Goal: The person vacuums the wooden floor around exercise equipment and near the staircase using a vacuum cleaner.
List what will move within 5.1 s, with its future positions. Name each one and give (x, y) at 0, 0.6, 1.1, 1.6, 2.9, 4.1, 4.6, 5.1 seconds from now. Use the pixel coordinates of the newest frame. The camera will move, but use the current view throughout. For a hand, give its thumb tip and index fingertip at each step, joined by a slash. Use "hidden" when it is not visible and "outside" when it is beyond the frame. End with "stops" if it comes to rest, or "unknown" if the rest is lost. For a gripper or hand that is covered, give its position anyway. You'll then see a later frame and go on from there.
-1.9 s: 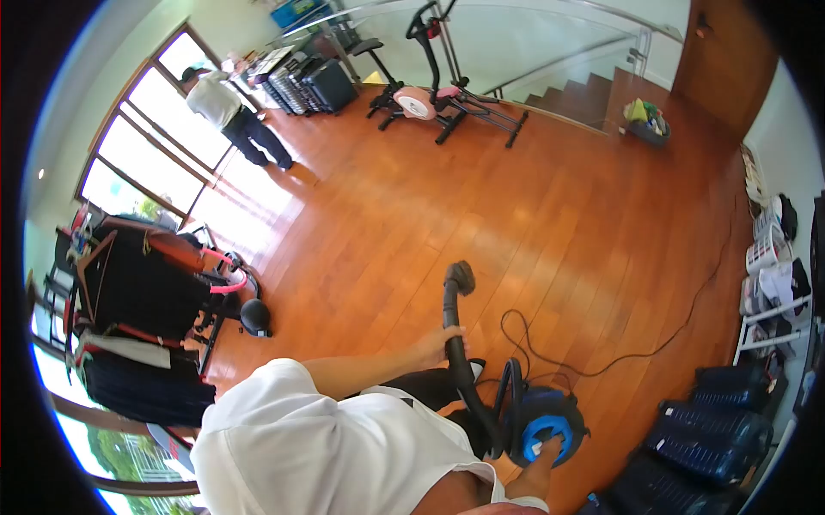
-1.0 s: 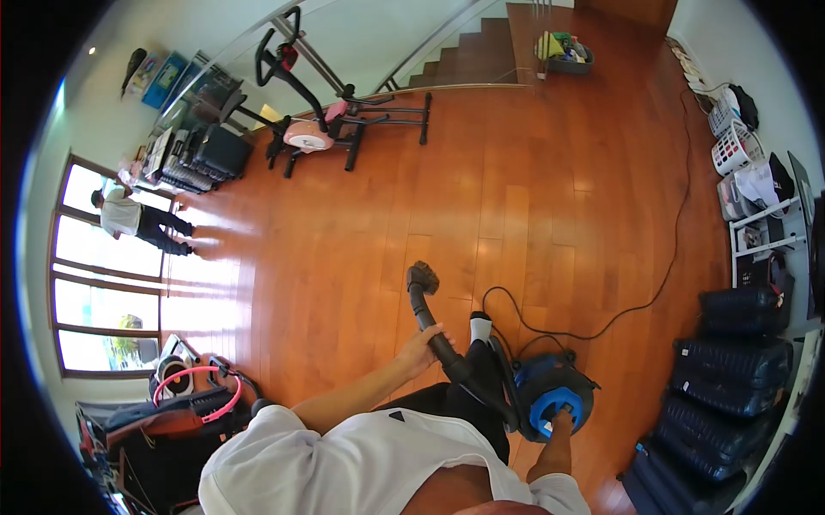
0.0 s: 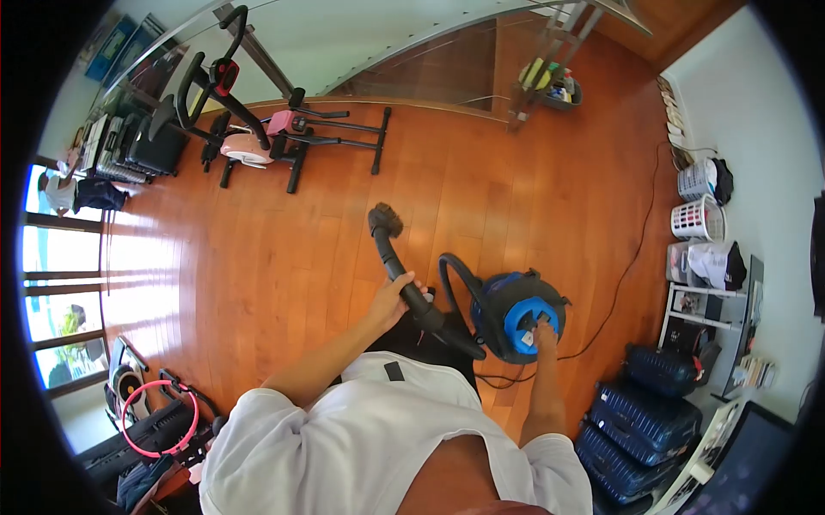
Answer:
blue and black vacuum cleaner canister: (521, 317) (527, 220) (519, 201) (519, 202) (441, 197) (501, 197) (469, 201) (404, 189)
black vacuum hose with brush nozzle: (411, 295) (429, 172) (428, 131) (419, 139) (239, 244) (378, 145) (309, 162) (198, 253)
left hand: (410, 273)/(410, 278) (428, 157)/(426, 164) (423, 114)/(415, 123) (412, 122)/(406, 130) (224, 232)/(228, 238) (377, 132)/(375, 138) (299, 147)/(302, 155) (188, 246)/(193, 247)
right hand: (533, 330)/(538, 324) (540, 210)/(542, 205) (532, 179)/(534, 178) (527, 185)/(533, 182) (428, 183)/(429, 172) (506, 175)/(512, 170) (457, 186)/(464, 180) (366, 188)/(366, 177)

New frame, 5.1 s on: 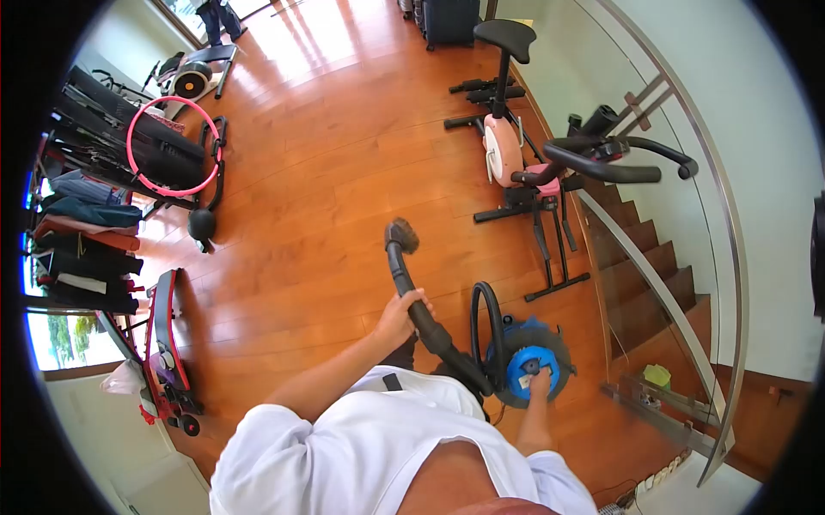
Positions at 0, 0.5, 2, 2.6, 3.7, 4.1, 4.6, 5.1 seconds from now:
blue and black vacuum cleaner canister: (530, 364) (477, 279) (430, 158) stops
black vacuum hose with brush nozzle: (420, 315) (307, 202) (303, 56) outside outside (444, 34) (464, 46) (468, 44)
left hand: (420, 291)/(421, 295) (303, 181)/(305, 187) (308, 50)/(308, 53) outside outside (442, 19)/(446, 23) (434, 16)/(441, 18) (428, 16)/(435, 18)
right hand: (530, 376)/(538, 369) (469, 277)/(479, 268) (410, 115)/(421, 108) (349, 60)/(352, 68) outside (442, 34)/(451, 35) (466, 46)/(477, 41) (468, 44)/(478, 39)

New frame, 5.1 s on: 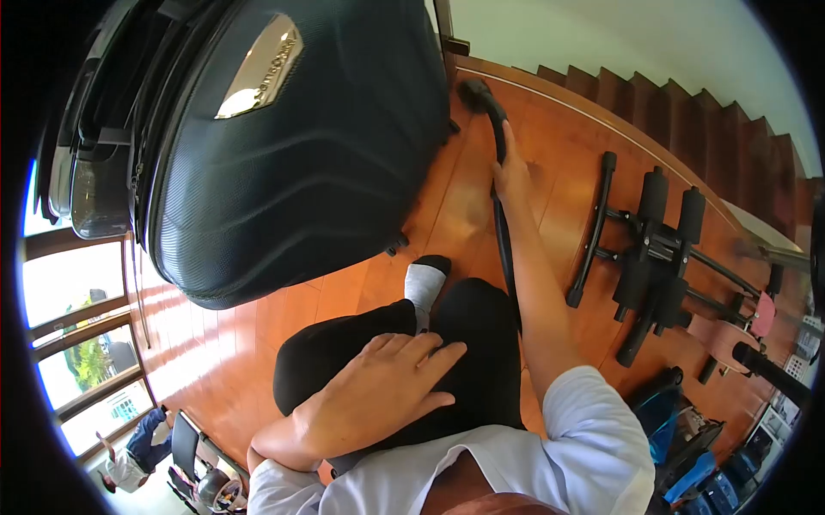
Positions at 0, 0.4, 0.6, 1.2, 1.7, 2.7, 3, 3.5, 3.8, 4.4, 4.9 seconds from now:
black vacuum hose with brush nozzle: (500, 167) (527, 145) (576, 179) (574, 247) (576, 295) (554, 337) (571, 240) (543, 307) (527, 207) (515, 152) (569, 164)
left hand: (449, 400)/(460, 348) (461, 409)/(470, 360) (449, 405)/(454, 356) (458, 405)/(465, 354) (477, 402)/(489, 359) (484, 406)/(502, 363) (486, 412)/(504, 371) (460, 407)/(468, 362) (462, 415)/(473, 374) (471, 426)/(486, 385) (476, 416)/(487, 375)
right hand: (496, 162)/(509, 123) (529, 156)/(534, 117) (571, 184)/(587, 152) (573, 243)/(600, 222) (566, 300)/(593, 282) (545, 345)/(567, 318) (565, 227)/(583, 203) (534, 307)/(549, 289) (521, 201)/(531, 183) (512, 149)/(525, 140) (567, 161)/(579, 152)

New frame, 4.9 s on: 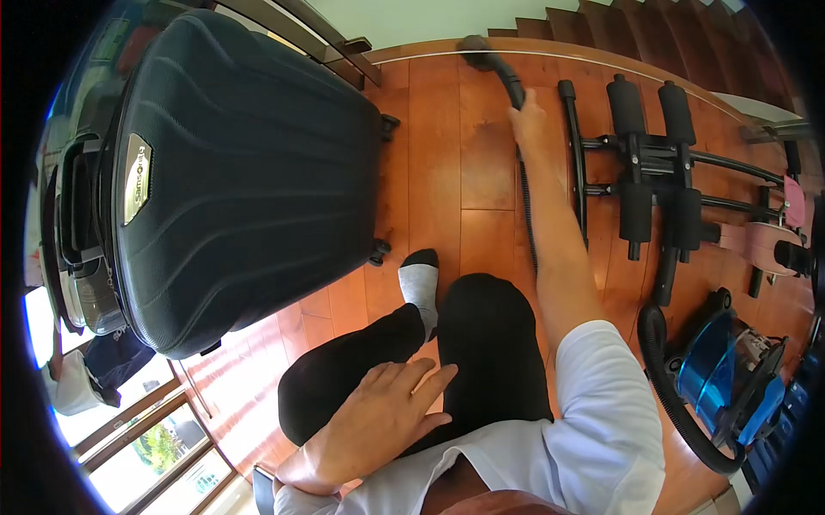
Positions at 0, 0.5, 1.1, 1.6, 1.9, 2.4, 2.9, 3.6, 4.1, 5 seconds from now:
black vacuum hose with brush nozzle: (518, 109) (555, 152) (587, 348) (611, 323) (617, 365) (748, 380) (734, 169) (717, 162) (731, 167) (730, 171)
left hand: (447, 418)/(448, 371) (480, 429)/(489, 380) (507, 375)/(506, 328) (499, 314)/(499, 279) (533, 286)/(540, 261) (619, 234)/(616, 188) (644, 156)/(602, 132) (638, 159)/(605, 139) (637, 160)/(608, 140) (739, 171)/(728, 133)
right hand: (513, 107)/(524, 93) (550, 147)/(565, 140) (578, 356)/(592, 346) (604, 323)/(615, 320) (608, 368)/(620, 363) (737, 381)/(745, 378) (730, 156)/(733, 154) (714, 143)/(717, 141) (733, 152)/(740, 155) (716, 183)/(735, 184)

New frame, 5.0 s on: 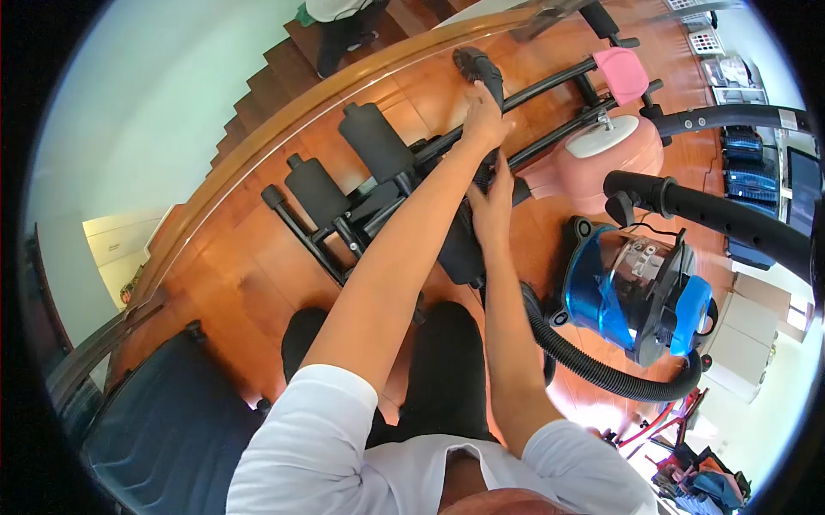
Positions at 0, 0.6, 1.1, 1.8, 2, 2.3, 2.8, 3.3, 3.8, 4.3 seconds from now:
black vacuum hose with brush nozzle: (491, 135) (429, 198) (457, 219) (436, 234) (450, 217) (477, 222) (445, 252) (402, 410) (464, 509) (567, 477)
left hand: (510, 116)/(474, 78) (469, 94)/(466, 66) (499, 57)/(500, 42) (461, 106)/(455, 77) (482, 94)/(481, 68) (514, 69)/(515, 53) (494, 96)/(489, 80) (441, 360)/(423, 268) (491, 500)/(495, 476) (581, 448)/(574, 416)
right hand: (468, 181)/(501, 154) (432, 238)/(452, 203) (466, 173)/(478, 153) (457, 288)/(464, 250) (463, 252)/(476, 214) (484, 178)/(493, 156) (458, 254)/(462, 217) (433, 478)/(449, 458) (534, 507)/(548, 503) (581, 471)/(596, 466)

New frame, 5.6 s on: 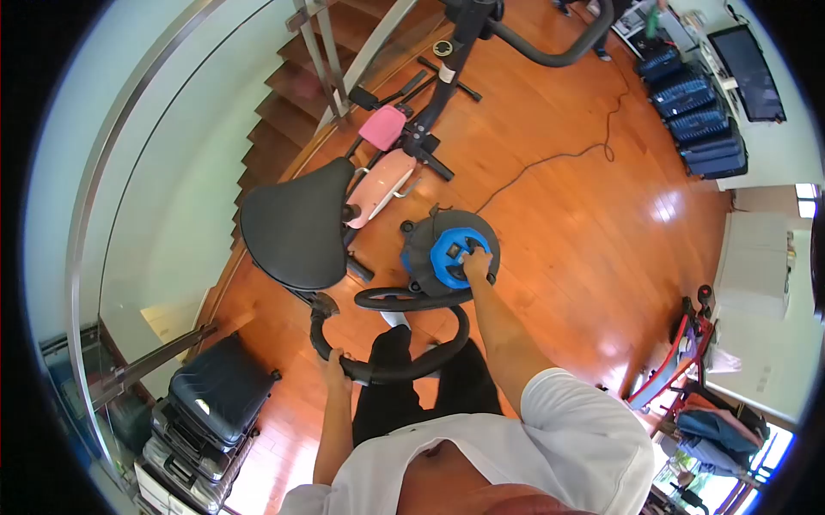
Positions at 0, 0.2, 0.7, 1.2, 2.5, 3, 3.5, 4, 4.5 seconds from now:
blue and black vacuum cleaner canister: (450, 255) (450, 253) (452, 255) (510, 229) (608, 101) (620, 92) (610, 84) (610, 84) hidden
black vacuum hose with brush nozzle: (351, 368) (362, 365) (488, 386) (542, 376) (655, 128) (643, 92) (557, 10) outside (466, 28)
left hand: (341, 348)/(330, 344) (351, 347)/(339, 343) (474, 379)/(447, 389) (532, 373)/(508, 383) (649, 118)/(639, 118) (634, 79)/(627, 79) outside outside (459, 15)/(454, 25)
right hand: (461, 254)/(477, 247) (465, 250)/(475, 253) (466, 251)/(466, 253) (526, 224)/(526, 221) (623, 91)/(622, 91) (630, 82)/(629, 81) (610, 57)/(604, 52) outside (509, 27)/(500, 25)

